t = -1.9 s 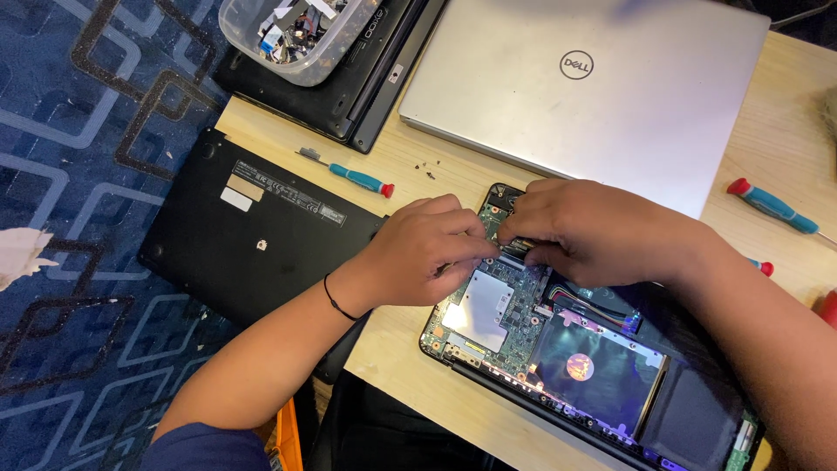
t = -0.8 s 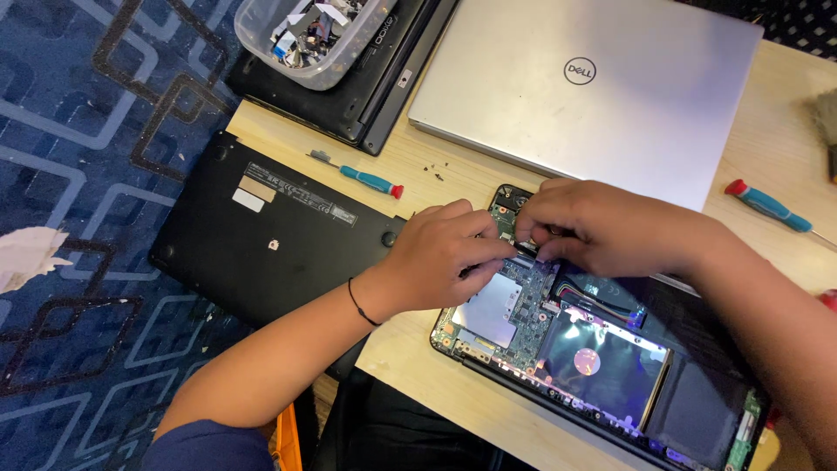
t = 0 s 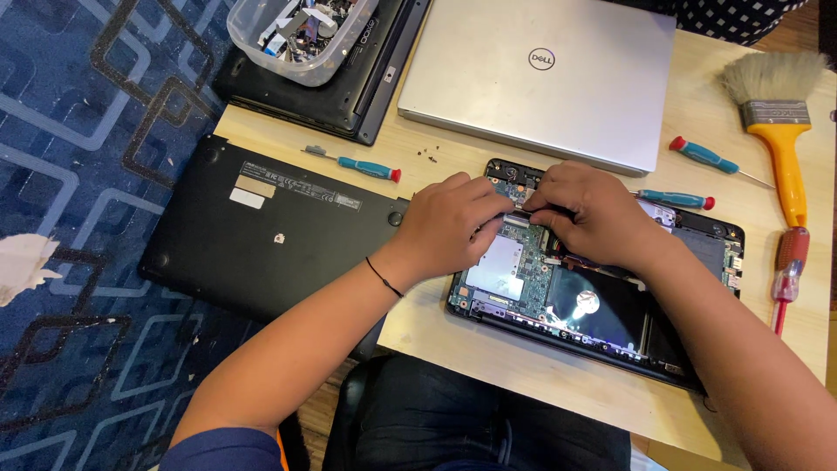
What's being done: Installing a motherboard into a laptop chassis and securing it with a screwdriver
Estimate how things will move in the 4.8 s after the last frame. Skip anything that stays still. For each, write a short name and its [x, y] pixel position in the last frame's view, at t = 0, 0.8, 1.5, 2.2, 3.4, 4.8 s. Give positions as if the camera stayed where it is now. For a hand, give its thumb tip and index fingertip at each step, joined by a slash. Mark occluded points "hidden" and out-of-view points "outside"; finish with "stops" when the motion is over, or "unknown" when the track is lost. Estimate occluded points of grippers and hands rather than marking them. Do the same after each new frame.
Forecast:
left hand: [497, 220]/[507, 213] [498, 221]/[516, 213] [502, 225]/[508, 220] [502, 225]/[507, 218] [515, 228]/[525, 224] [520, 224]/[529, 219]
right hand: [527, 218]/[532, 215] [539, 222]/[533, 223] [525, 230]/[524, 224] [523, 228]/[525, 223] [601, 233]/[598, 225] [599, 234]/[596, 231]

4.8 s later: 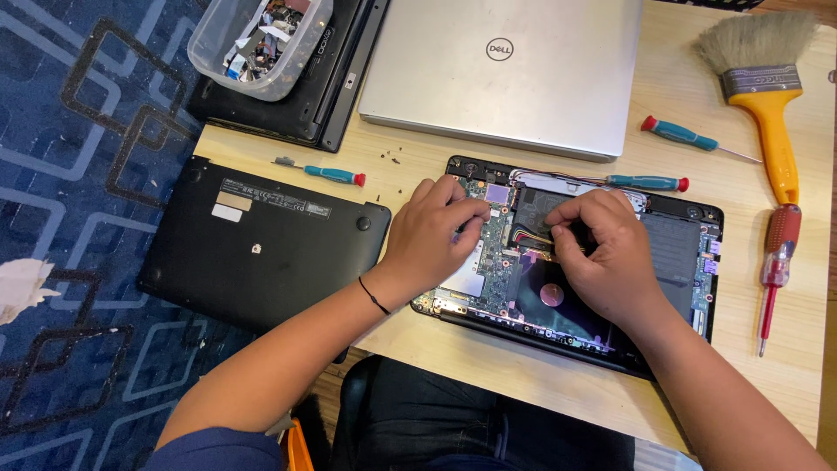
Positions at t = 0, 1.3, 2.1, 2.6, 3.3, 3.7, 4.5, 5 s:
black flat ribbon cable: hidden [478, 211] [467, 208] [466, 199] stops
left hand: [474, 221]/[483, 216] [454, 207]/[461, 198] [444, 212]/[447, 197] [447, 213]/[446, 197] [448, 212]/[446, 196] [448, 212]/[446, 198] [458, 201]/[456, 199] [457, 204]/[456, 205]
right hand: [555, 226]/[550, 224] [546, 230]/[540, 223] [480, 211]/[469, 205] [478, 188]/[452, 197] [480, 194]/[458, 195] [474, 195]/[453, 199] [471, 198]/[459, 191] [475, 202]/[456, 196]

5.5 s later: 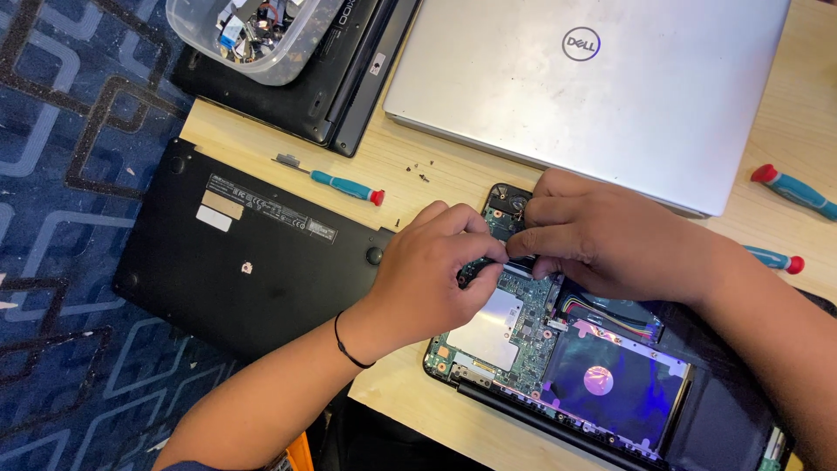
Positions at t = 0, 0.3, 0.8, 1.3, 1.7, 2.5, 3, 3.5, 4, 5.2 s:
black flat ribbon cable: [521, 262] [522, 262] [522, 262] [524, 260] [524, 263] [519, 271] [519, 270] [519, 271] [519, 272] [535, 278]
left hand: [498, 264]/[501, 262] [492, 261]/[506, 271] [490, 263]/[503, 273] [489, 264]/[496, 277] [487, 272]/[496, 276] [489, 285]/[499, 278] [490, 280]/[502, 274] [492, 282]/[504, 274] [492, 281]/[505, 270] [514, 282]/[528, 277]
right hand: [526, 270]/[503, 257] [527, 268]/[509, 257] [527, 270]/[508, 259] [527, 268]/[511, 260] [536, 253]/[527, 257] [534, 286]/[527, 273] [528, 284]/[525, 280] [531, 282]/[529, 279] [530, 284]/[532, 283] [570, 282]/[553, 278]

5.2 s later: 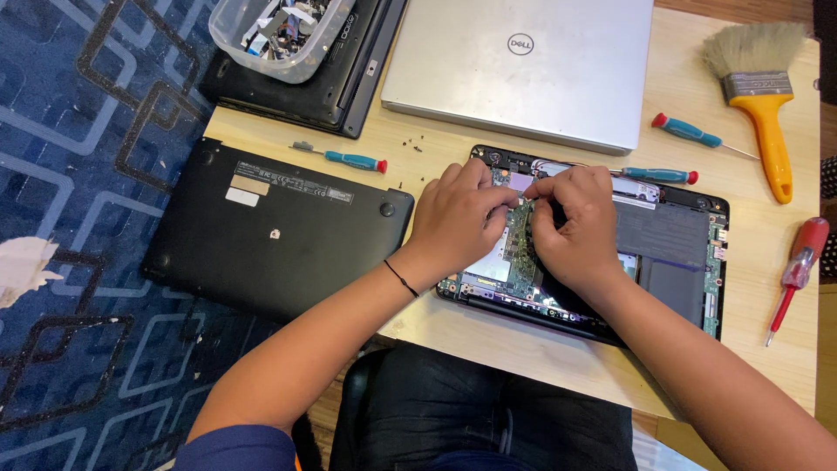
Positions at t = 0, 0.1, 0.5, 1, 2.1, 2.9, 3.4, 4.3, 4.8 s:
black flat ribbon cable: [515, 203] [516, 200] [510, 199] [501, 196] [496, 183] [499, 188] [500, 187] [500, 183] [502, 180]
left hand: [500, 208]/[509, 204] [501, 208]/[508, 203] [497, 207]/[506, 197] [481, 195]/[493, 183] [463, 190]/[475, 176] [476, 202]/[478, 182] [476, 202]/[480, 182] [474, 199]/[478, 183] [474, 191]/[495, 187]
right hand: [541, 202]/[528, 198] [540, 202]/[528, 200] [534, 204]/[526, 200] [521, 197]/[510, 195] [509, 168]/[482, 181] [510, 172]/[480, 183] [513, 169]/[480, 184] [507, 177]/[483, 176] [507, 176]/[490, 173]

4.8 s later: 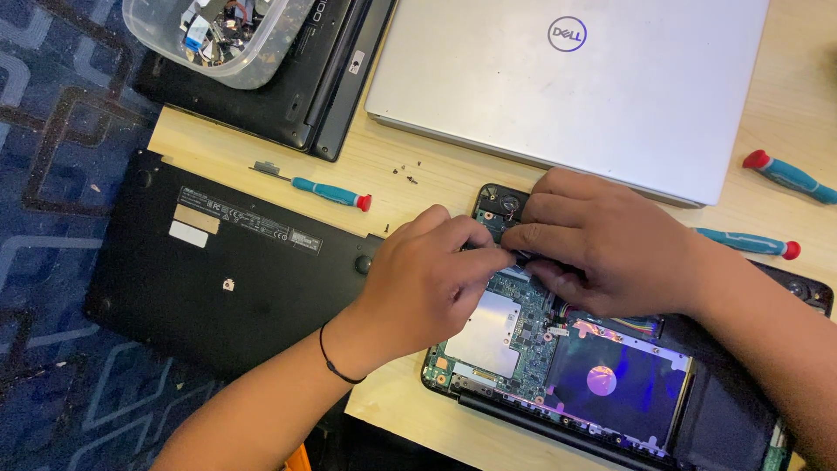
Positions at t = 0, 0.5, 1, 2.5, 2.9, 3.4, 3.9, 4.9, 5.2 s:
black flat ribbon cable: [519, 259] [520, 262] [519, 261] [520, 263] [523, 264] [522, 264] [521, 267] [520, 273] [521, 278]
left hand: [479, 264]/[508, 264] [475, 272]/[500, 272] [471, 276]/[500, 272] [476, 282]/[487, 276] [474, 281]/[502, 274] [490, 275]/[494, 282] [490, 279]/[500, 272] [491, 283]/[506, 271] [493, 286]/[509, 272]
right hand: [526, 262]/[503, 247] [533, 257]/[500, 251] [527, 258]/[503, 251] [534, 259]/[499, 256] [531, 263]/[498, 259] [531, 268]/[503, 259] [546, 262]/[542, 259] [540, 285]/[530, 288] [544, 281]/[531, 285]

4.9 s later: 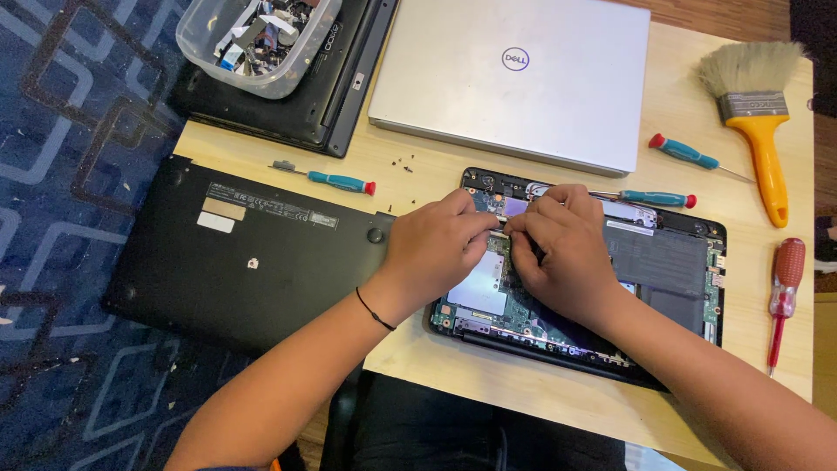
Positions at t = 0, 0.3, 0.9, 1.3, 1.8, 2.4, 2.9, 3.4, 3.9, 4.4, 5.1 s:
left hand: [480, 232]/[490, 225] [483, 233]/[493, 224] [482, 233]/[497, 221] [478, 226]/[504, 222] [480, 233]/[501, 233] [472, 222]/[480, 221] [467, 223]/[467, 218] [466, 221]/[467, 218] [471, 221]/[465, 222] [476, 221]/[479, 223] [476, 229]/[478, 228]
right hand: [516, 236]/[510, 237] [520, 231]/[511, 233] [515, 230]/[507, 237] [531, 223]/[523, 227] [529, 227]/[517, 225] [518, 225]/[498, 225] [500, 223]/[495, 221] [488, 220]/[493, 216] [519, 212]/[484, 211] [515, 217]/[481, 212] [511, 216]/[488, 216]

